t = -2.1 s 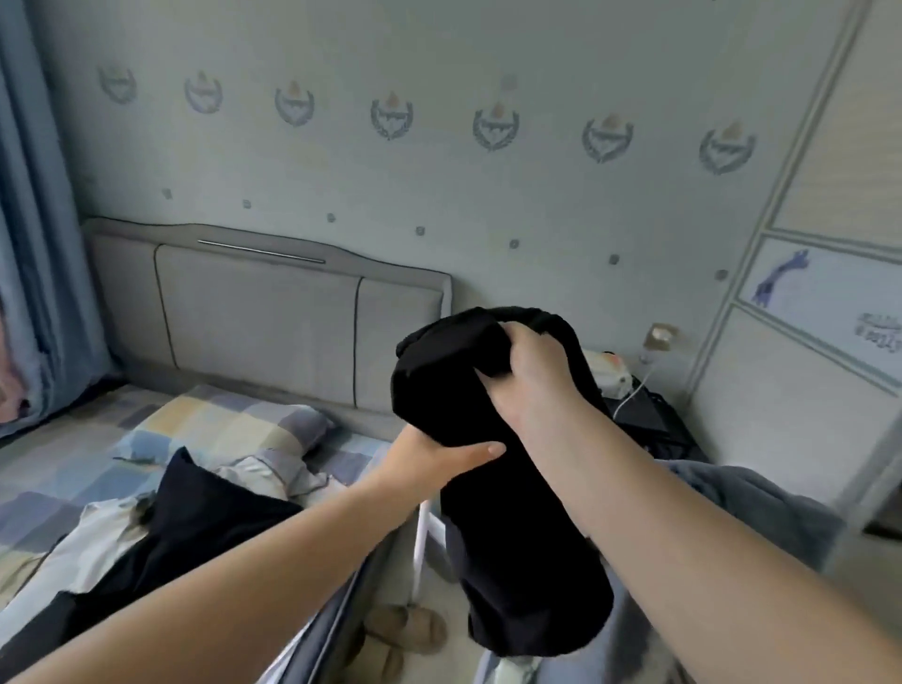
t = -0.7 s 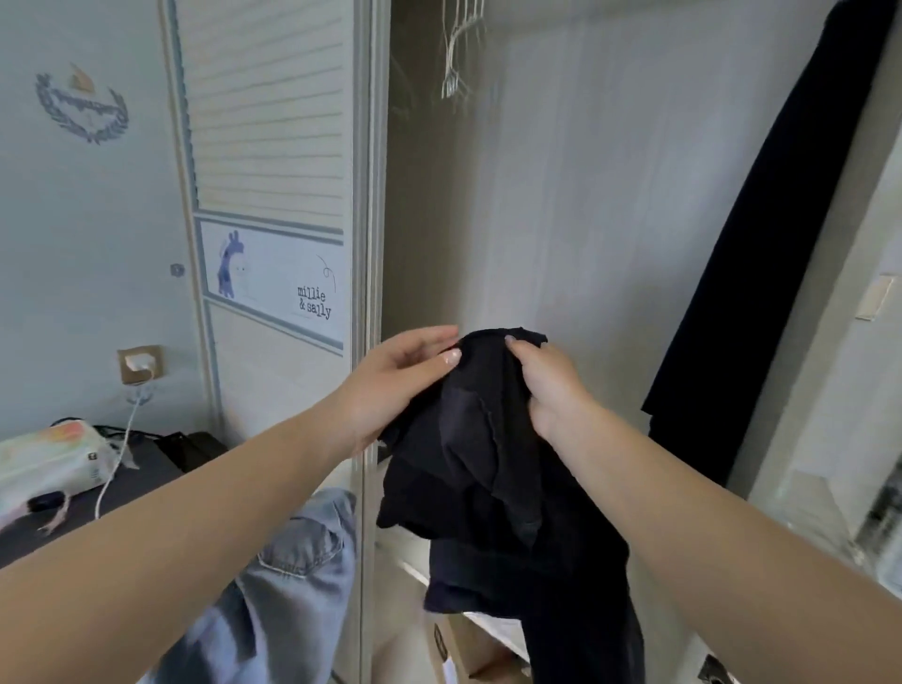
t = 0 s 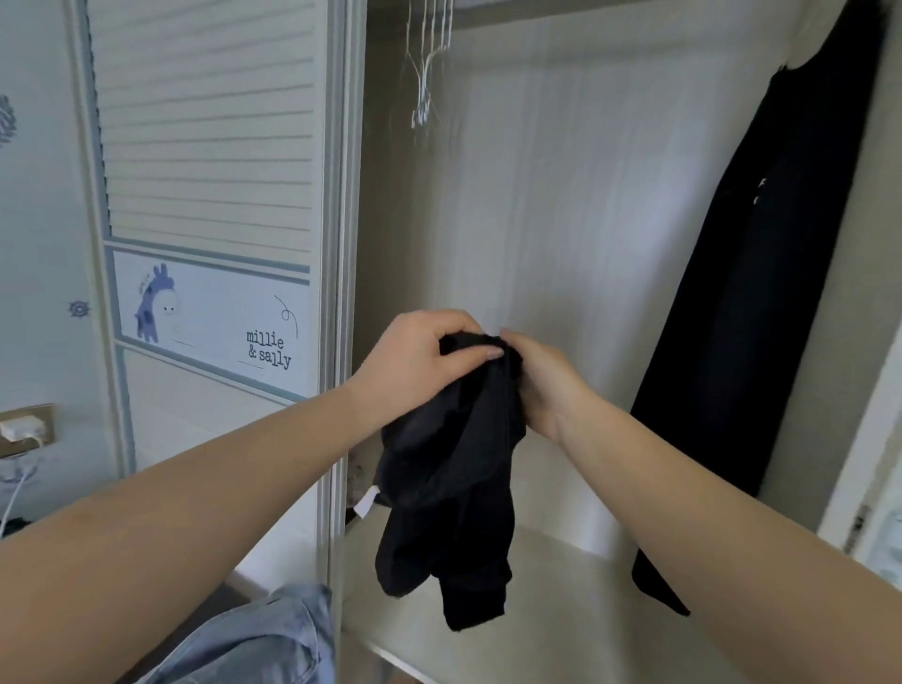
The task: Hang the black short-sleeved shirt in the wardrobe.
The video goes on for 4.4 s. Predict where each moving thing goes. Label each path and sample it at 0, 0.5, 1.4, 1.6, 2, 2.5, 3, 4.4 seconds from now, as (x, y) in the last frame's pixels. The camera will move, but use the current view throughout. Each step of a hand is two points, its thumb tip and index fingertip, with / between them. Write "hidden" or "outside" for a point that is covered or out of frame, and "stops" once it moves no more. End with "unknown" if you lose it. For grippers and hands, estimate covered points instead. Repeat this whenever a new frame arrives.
black T-shirt with cartoon print: (454, 472) (460, 441) (508, 385) (492, 386) (499, 383) (517, 375) (500, 367) (426, 228)
left hand: (497, 351)/(489, 356) (481, 280)/(469, 295) (505, 276)/(483, 274) (506, 282)/(474, 275) (492, 316)/(463, 291) (476, 307)/(491, 305) (438, 299)/(445, 288) (429, 122)/(439, 137)
right hand: (492, 333)/(473, 341) (476, 369)/(493, 315) (492, 241)/(494, 243) (493, 230)/(496, 233) (519, 210)/(524, 214) (531, 193)/(538, 200) (574, 203)/(573, 211) (470, 92)/(481, 115)

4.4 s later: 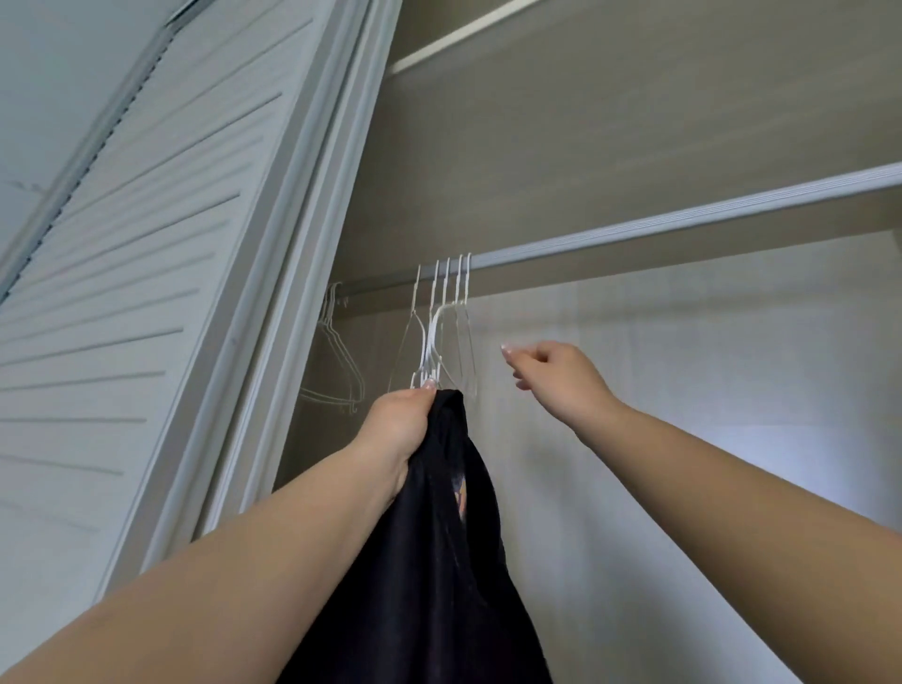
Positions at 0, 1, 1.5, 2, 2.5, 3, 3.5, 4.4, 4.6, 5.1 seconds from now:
black T-shirt with cartoon print: (423, 578) (469, 563) outside outside outside outside outside outside outside outside
white wire hanger: (459, 338) (543, 282) (566, 497) (572, 654) outside outside outside outside outside outside
left hand: (435, 383)/(451, 406) (501, 426)/(498, 452) (499, 530)/(491, 551) (422, 631)/(416, 638) (420, 643)/(421, 657) (513, 641)/(521, 674) (555, 620)/(530, 666) (471, 625)/(451, 666) (463, 646)/outside outside
right hand: (503, 341)/(518, 373) (487, 275)/(486, 302) (664, 542)/(610, 543) outside outside outside outside outside outside outside

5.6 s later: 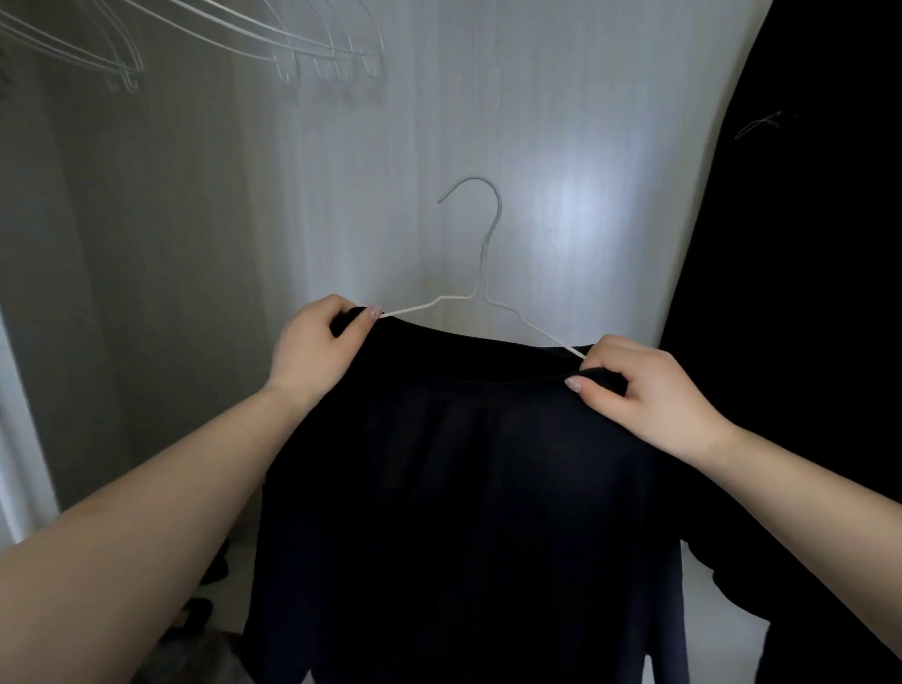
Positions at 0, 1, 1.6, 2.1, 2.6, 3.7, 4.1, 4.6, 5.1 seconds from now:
black T-shirt with cartoon print: (472, 515) (533, 486) (534, 485) (502, 508) (482, 515) (593, 335) (834, 108) outside outside
white wire hanger: (479, 310) (557, 268) (568, 286) (539, 297) (474, 304) (568, 88) outside outside outside
left hand: (370, 306)/(361, 327) (426, 362)/(379, 323) (338, 309)/(346, 301) (384, 305)/(398, 308) (380, 321)/(382, 327) (461, 143)/(459, 167) outside outside outside
right hand: (568, 383)/(577, 390) (594, 301)/(583, 306) (616, 323)/(601, 337) (587, 322)/(570, 327) (618, 359)/(611, 382) (716, 90)/(709, 86) outside outside outside

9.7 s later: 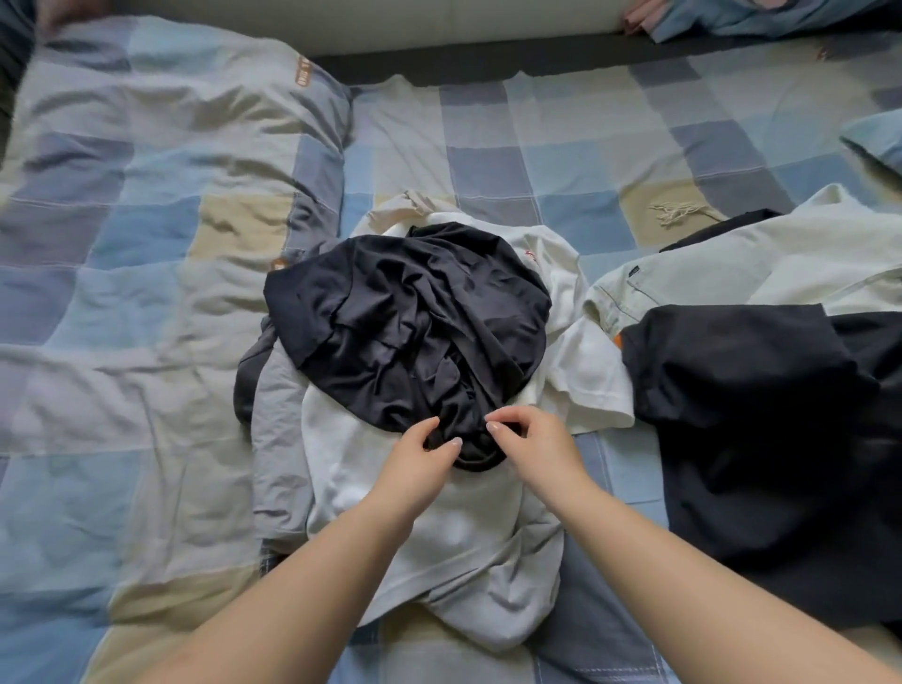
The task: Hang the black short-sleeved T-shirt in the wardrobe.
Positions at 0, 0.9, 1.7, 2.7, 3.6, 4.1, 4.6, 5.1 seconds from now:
black T-shirt with small white neck label: (416, 331) outside hidden hidden hidden hidden hidden hidden

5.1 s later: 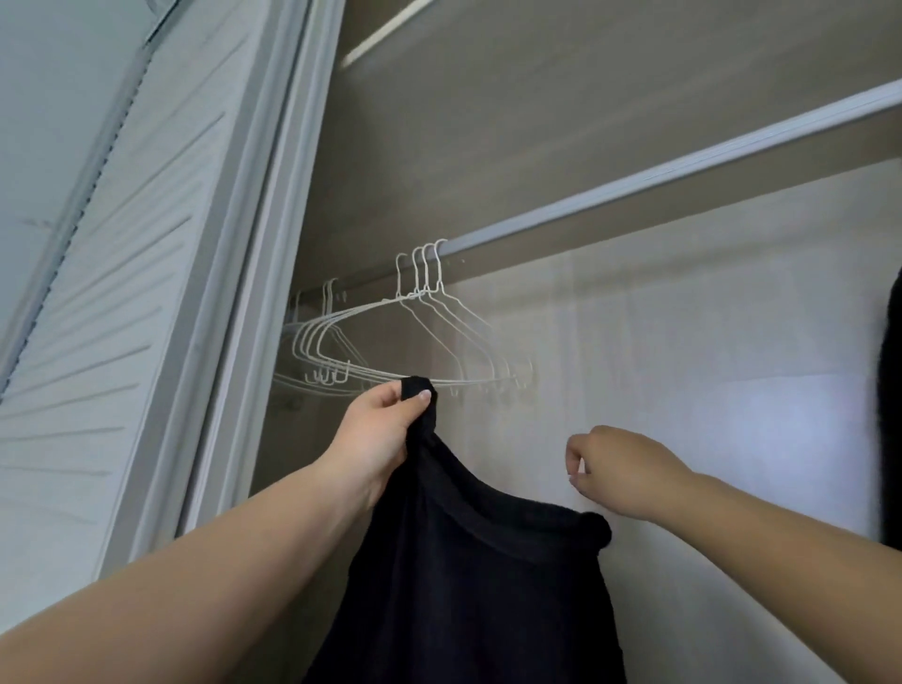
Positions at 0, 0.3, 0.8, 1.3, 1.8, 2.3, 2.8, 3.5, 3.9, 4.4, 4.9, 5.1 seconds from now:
black T-shirt with small white neck label: (472, 585) (374, 530) (373, 508) (359, 513) (405, 650) outside outside outside outside outside outside outside
white wire hanger: (434, 331) (434, 331) (439, 319) (438, 277) (571, 386) (593, 592) (536, 645) (519, 649) (534, 677) (550, 664) (460, 655) (432, 668)
left hand: (429, 395)/(435, 401) (405, 362)/(405, 370) (353, 339)/(360, 330) (352, 339)/(358, 337) (458, 429)/(452, 444) (463, 559)/(461, 550) (388, 678)/outside (392, 654)/outside (479, 601)/(495, 621) (510, 581)/(485, 629) (430, 583)/(410, 629) (416, 614)/(396, 681)
right hand: (573, 466)/(571, 470) (428, 329)/(422, 324) (341, 310)/(348, 309) (355, 305)/(361, 289) (619, 415)/(580, 396) (756, 588)/(687, 551) (729, 646)/(672, 614) (727, 658)/(666, 622) outside/(663, 662) outside outside outside

